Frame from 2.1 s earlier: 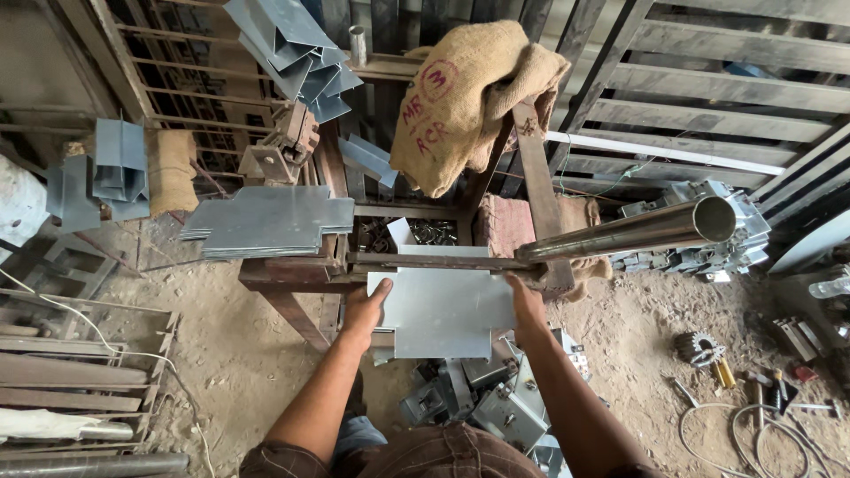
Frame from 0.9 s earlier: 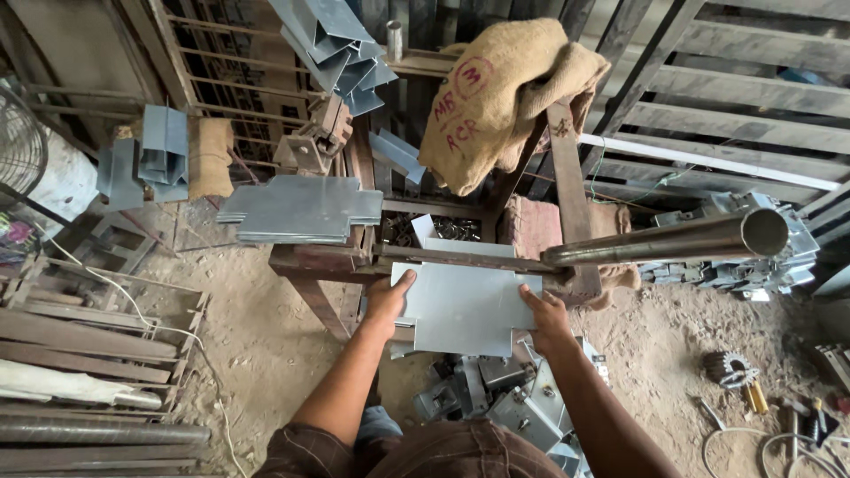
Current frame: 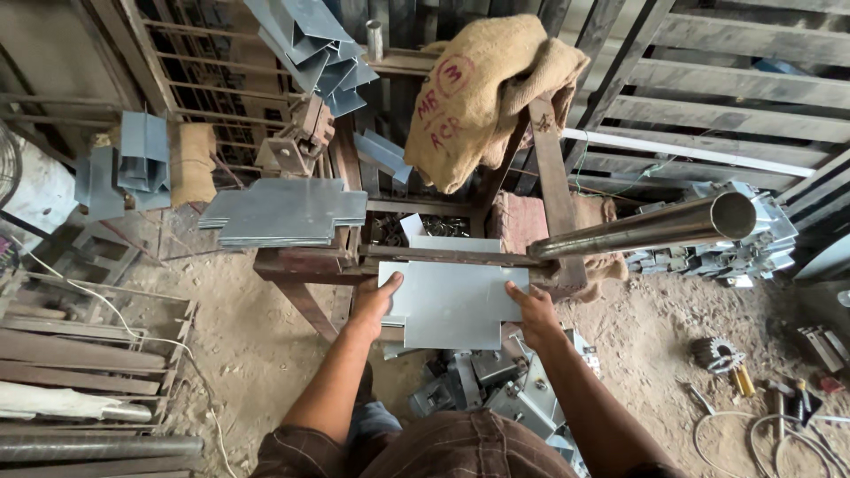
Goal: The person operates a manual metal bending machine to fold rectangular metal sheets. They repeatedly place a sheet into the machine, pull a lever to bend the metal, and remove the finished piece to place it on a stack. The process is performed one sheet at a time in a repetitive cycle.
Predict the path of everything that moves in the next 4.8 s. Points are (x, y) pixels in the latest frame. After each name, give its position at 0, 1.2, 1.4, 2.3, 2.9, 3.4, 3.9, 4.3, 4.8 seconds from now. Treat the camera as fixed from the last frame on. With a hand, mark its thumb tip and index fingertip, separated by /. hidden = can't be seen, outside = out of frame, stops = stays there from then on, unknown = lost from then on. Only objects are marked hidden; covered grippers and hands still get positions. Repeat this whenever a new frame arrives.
steel pipe lever of the bending machine: (640, 230) (640, 230) (640, 230) (640, 230) (640, 230) (640, 230) (626, 236) (638, 280) (614, 360)
left hand: (399, 277)/(400, 278) (401, 275)/(400, 278) (400, 275)/(399, 278) (400, 274)/(400, 277) (400, 274)/(400, 276) (401, 272)/(400, 275) (397, 277)/(395, 280) (388, 315)/(380, 314) (469, 359)/(487, 309)
right hand: (508, 284)/(503, 285) (508, 286)/(504, 286) (507, 285)/(503, 286) (508, 286)/(503, 287) (508, 284)/(504, 286) (507, 284)/(504, 290) (702, 196)/(664, 206) (751, 214)/(707, 239) (710, 422)/(685, 449)

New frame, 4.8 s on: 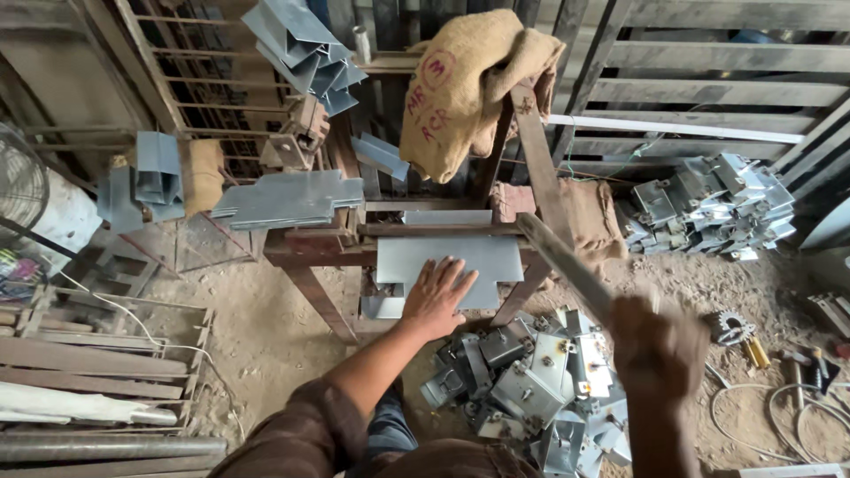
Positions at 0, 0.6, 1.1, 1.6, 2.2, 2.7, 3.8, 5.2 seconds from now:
notched galvanized metal sheet: (446, 263) (445, 256) (446, 256) (447, 255) (448, 243) (466, 208) (464, 260) (428, 248)
steel pipe lever of the bending machine: (579, 279) (551, 267) (538, 311) (537, 311) (569, 298) (572, 112) (549, 106) (549, 106)
left hand: (463, 316)/(476, 267) (454, 303)/(470, 263) (456, 297)/(470, 263) (456, 299)/(469, 262) (466, 291)/(471, 255) (473, 207)/(458, 196) (442, 240)/(430, 230) (428, 287)/(437, 289)
right hand: (666, 324)/(649, 352) (555, 331)/(534, 317) (539, 386)/(551, 345) (527, 388)/(552, 340) (615, 338)/(600, 298) (591, 95)/(587, 74) (490, 287)/(495, 285) (476, 301)/(477, 302)

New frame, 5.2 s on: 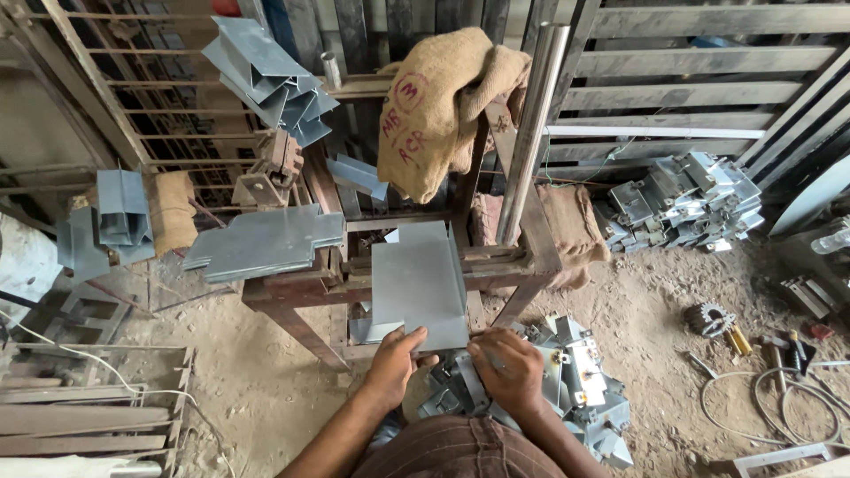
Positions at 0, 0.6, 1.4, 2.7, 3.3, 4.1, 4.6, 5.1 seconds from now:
notched galvanized metal sheet: (418, 285) (418, 284) (415, 291) (449, 323) (456, 323) (449, 323) (436, 316) (444, 311)
left hand: (421, 328)/(430, 327) (423, 334)/(429, 332) (420, 346)/(424, 344) (386, 341)/(395, 335) (391, 338)/(410, 339) (388, 335)/(401, 338) (377, 309)/(394, 311) (384, 316)/(396, 312)
right hand: (473, 345)/(474, 345) (483, 361)/(485, 360) (486, 376)/(488, 376) (512, 314)/(502, 314) (514, 289)/(493, 286) (517, 293)/(489, 287) stops

